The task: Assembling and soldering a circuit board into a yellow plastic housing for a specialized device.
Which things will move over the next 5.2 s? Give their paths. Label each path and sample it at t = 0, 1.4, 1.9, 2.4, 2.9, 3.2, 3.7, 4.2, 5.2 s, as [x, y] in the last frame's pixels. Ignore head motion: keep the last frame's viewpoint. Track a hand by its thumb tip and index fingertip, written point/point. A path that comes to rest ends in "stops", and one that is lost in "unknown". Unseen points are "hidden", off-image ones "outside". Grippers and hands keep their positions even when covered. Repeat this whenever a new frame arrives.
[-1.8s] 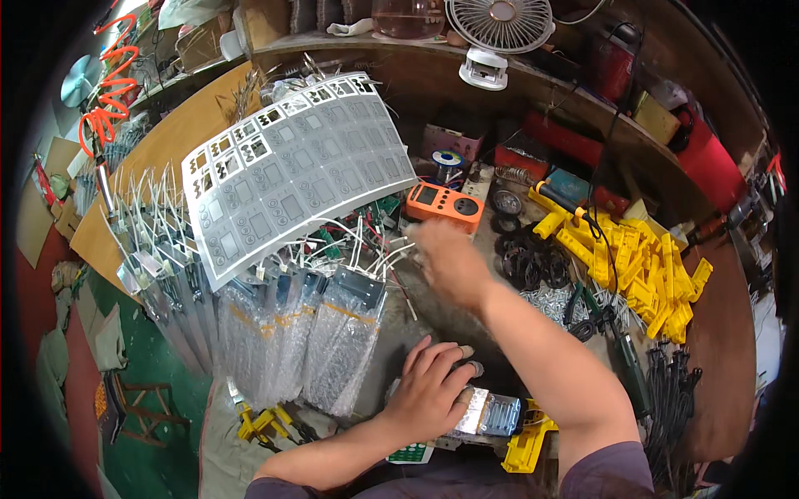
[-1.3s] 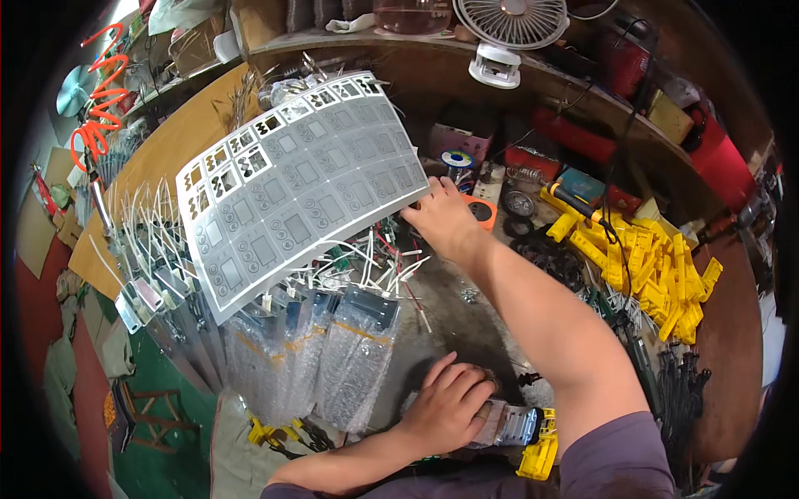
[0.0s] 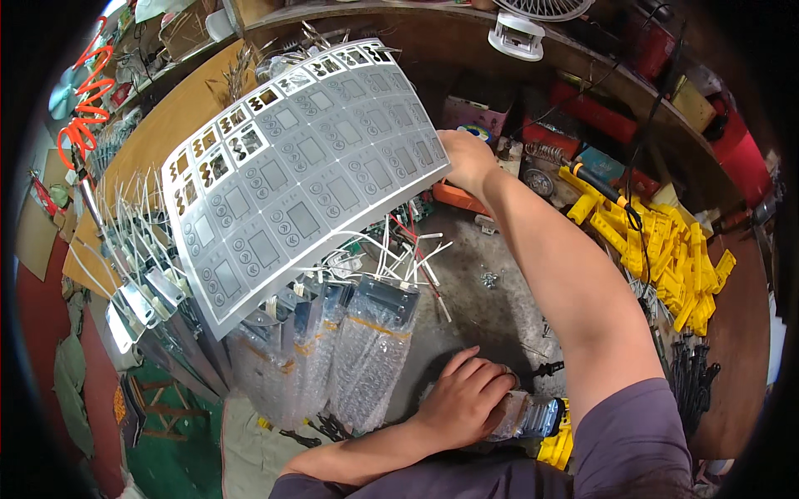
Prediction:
grey and white sticker sheet: [302, 175] [323, 135] stops
green circuit board with heat sink and wires: hidden [561, 392] [583, 404] [588, 421] [584, 424] [582, 435] [577, 435] [585, 415] [590, 463]
yellow housing with bubble-wrapped blade: [531, 418] [551, 422] stops
left hand: [496, 408]/[511, 384] [540, 441]/[536, 374] [556, 440]/[561, 382] [550, 456]/[562, 413] [548, 461]/[567, 424] [539, 454]/[564, 444] [541, 448]/[563, 453] [558, 451]/[555, 399] [566, 409]/[561, 354]
right hand: [440, 155]/[435, 152] [596, 396]/[608, 377] [580, 415]/[582, 413] [627, 392]/[611, 379] [617, 403]/[607, 382] [607, 460]/[626, 451] [592, 474]/[611, 468] [608, 403]/[635, 352] [573, 417]/[586, 397]

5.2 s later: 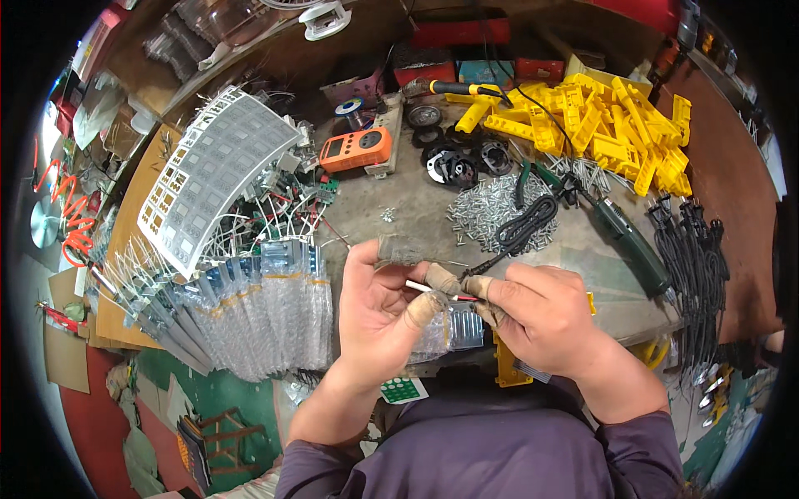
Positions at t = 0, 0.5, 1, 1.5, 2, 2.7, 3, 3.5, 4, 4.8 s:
green circuit board with heat sink and wires: [527, 368] [530, 369] [575, 365] [611, 359] [618, 371] [568, 387] [564, 388] hidden hidden hidden
yellow housing with bubble-wrapped blade: [464, 327] [464, 327] [464, 327] [505, 319] [506, 324] [478, 331] [472, 332] [467, 331] [463, 329] [460, 329]
left hand: [439, 301]/[398, 245] [439, 308]/[407, 260] [450, 302]/[439, 283] [505, 339]/[519, 320] [491, 350]/[501, 315] [478, 358]/[485, 290] [475, 364]/[475, 290] [478, 362]/[472, 292] stops
right hand: [486, 315]/[473, 286] [480, 311]/[469, 288] [489, 310]/[488, 296] [590, 299]/[593, 288] [583, 319]/[583, 309] [517, 337]/[515, 328] [506, 334]/[511, 329] stops

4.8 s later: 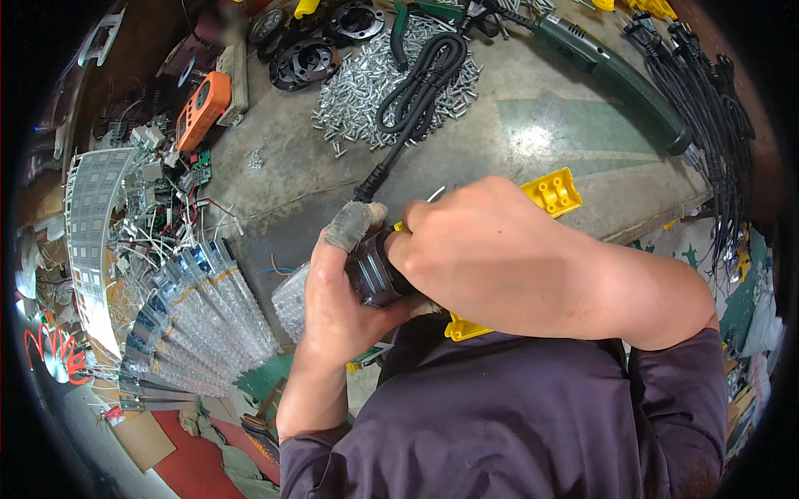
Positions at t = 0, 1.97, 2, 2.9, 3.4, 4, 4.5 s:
yellow housing with bubble-wrapped blade: [385, 268] [440, 257] [441, 257] [436, 255] [440, 259] [444, 264] [454, 268]
left hand: [434, 297]/[375, 217] [415, 245]/[421, 199] [415, 245]/[422, 199] [407, 230]/[413, 179] [420, 244]/[425, 186] [419, 289]/[426, 252] [439, 259]/[437, 234]
right hand: [443, 269]/[442, 255] [536, 317]/[516, 313] [538, 319]/[516, 316] [520, 330]/[499, 309] [516, 331]/[496, 309] [520, 328]/[497, 302] [523, 321]/[504, 281]

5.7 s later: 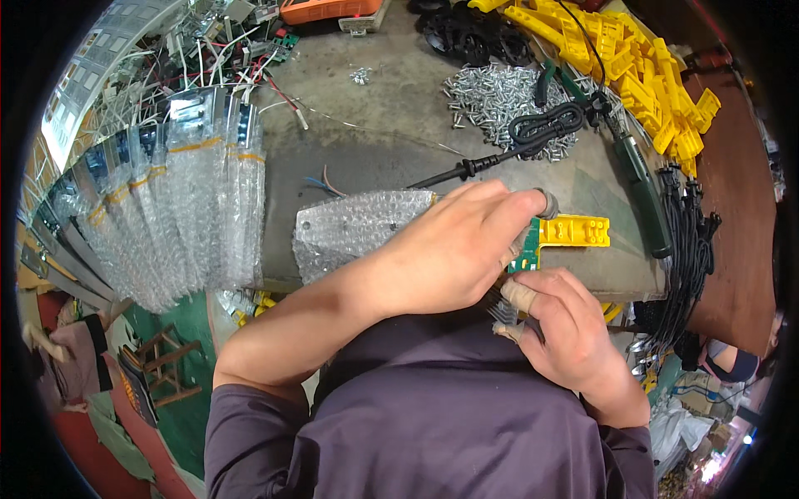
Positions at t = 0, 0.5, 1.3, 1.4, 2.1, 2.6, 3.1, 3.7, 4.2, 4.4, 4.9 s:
yellow housing with bubble-wrapped blade: [481, 243] [482, 243] [471, 229] stops
black and yellow soldering iron: outside outside outside outside outside outside [639, 58] [618, 226] [606, 221] [606, 222] [612, 230]
thin solder wire: [381, 135] [381, 135] [381, 135] [381, 135] [381, 135] [381, 135] [345, 141] [368, 157] [371, 156] [374, 154] [365, 158]
left hand: [506, 247]/[533, 210] [501, 244]/[526, 207] [482, 328]/[492, 297] [478, 321]/[487, 302] [466, 298]/[485, 266] [377, 130]/[394, 106] [449, 193]/[472, 158] [480, 240]/[505, 226] [481, 238]/[506, 224] [485, 239]/[512, 224] [454, 244]/[498, 226]
right hand: [518, 327]/[512, 292] [511, 325]/[504, 287] [528, 300]/[542, 236] [527, 298]/[534, 234] [550, 284]/[547, 222] outside [671, 70]/[661, 73] [658, 189]/[641, 191] [643, 186]/[630, 184] [646, 185]/[627, 185] [653, 191]/[639, 189]

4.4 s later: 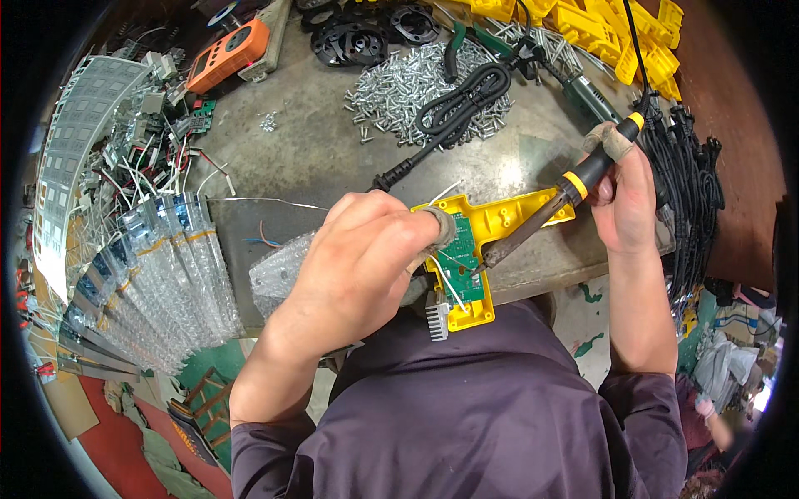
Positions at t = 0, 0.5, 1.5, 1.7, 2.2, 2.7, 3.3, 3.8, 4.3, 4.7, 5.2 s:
black and yellow soldering iron: [568, 191] [579, 199] [564, 219] [564, 219] [565, 219] [603, 215] [603, 216] [599, 216] [583, 222] [569, 227] [566, 226]
thin solder wire: [290, 202] [279, 210] [283, 225] [282, 225] [282, 226] [264, 182] [311, 187] stops
left hand: [418, 252]/[430, 236] [387, 265]/[413, 244] [410, 297]/[433, 276] [416, 304]/[438, 280] [419, 303]/[438, 285] [373, 180]/[392, 139] [418, 247]/[419, 224] [430, 263]/[456, 236] [433, 276]/[464, 253] [437, 283]/[446, 260] [437, 286]/[452, 266]
right hand: [614, 132]/[590, 137] [625, 136]/[606, 138] [617, 160]/[599, 148] [622, 161]/[599, 156] [624, 161]/[599, 156] [671, 165]/[643, 155] [673, 170]/[647, 152] [669, 165]/[644, 151] [647, 172]/[626, 151] [632, 166]/[607, 163] [627, 169]/[601, 158]

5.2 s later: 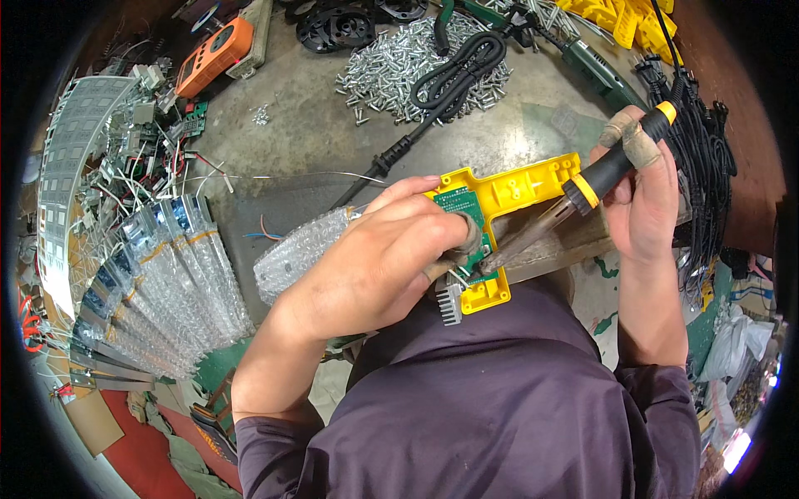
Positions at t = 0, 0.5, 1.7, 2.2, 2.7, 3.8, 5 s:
black and yellow soldering iron: [578, 195] [592, 190] [612, 183] [615, 184] [615, 185] [586, 174] [584, 174]
left hand: [447, 267]/[460, 245] [445, 267]/[460, 242] [430, 266]/[465, 245] [430, 269]/[459, 253] [439, 272]/[468, 260] [441, 249]/[473, 219] [433, 259]/[474, 231]
right hand: [637, 131]/[608, 122] [656, 133]/[630, 111] [675, 131]/[644, 116] [678, 133]/[645, 120] [676, 132]/[647, 117] [639, 112]/[613, 109] [634, 109]/[609, 108]

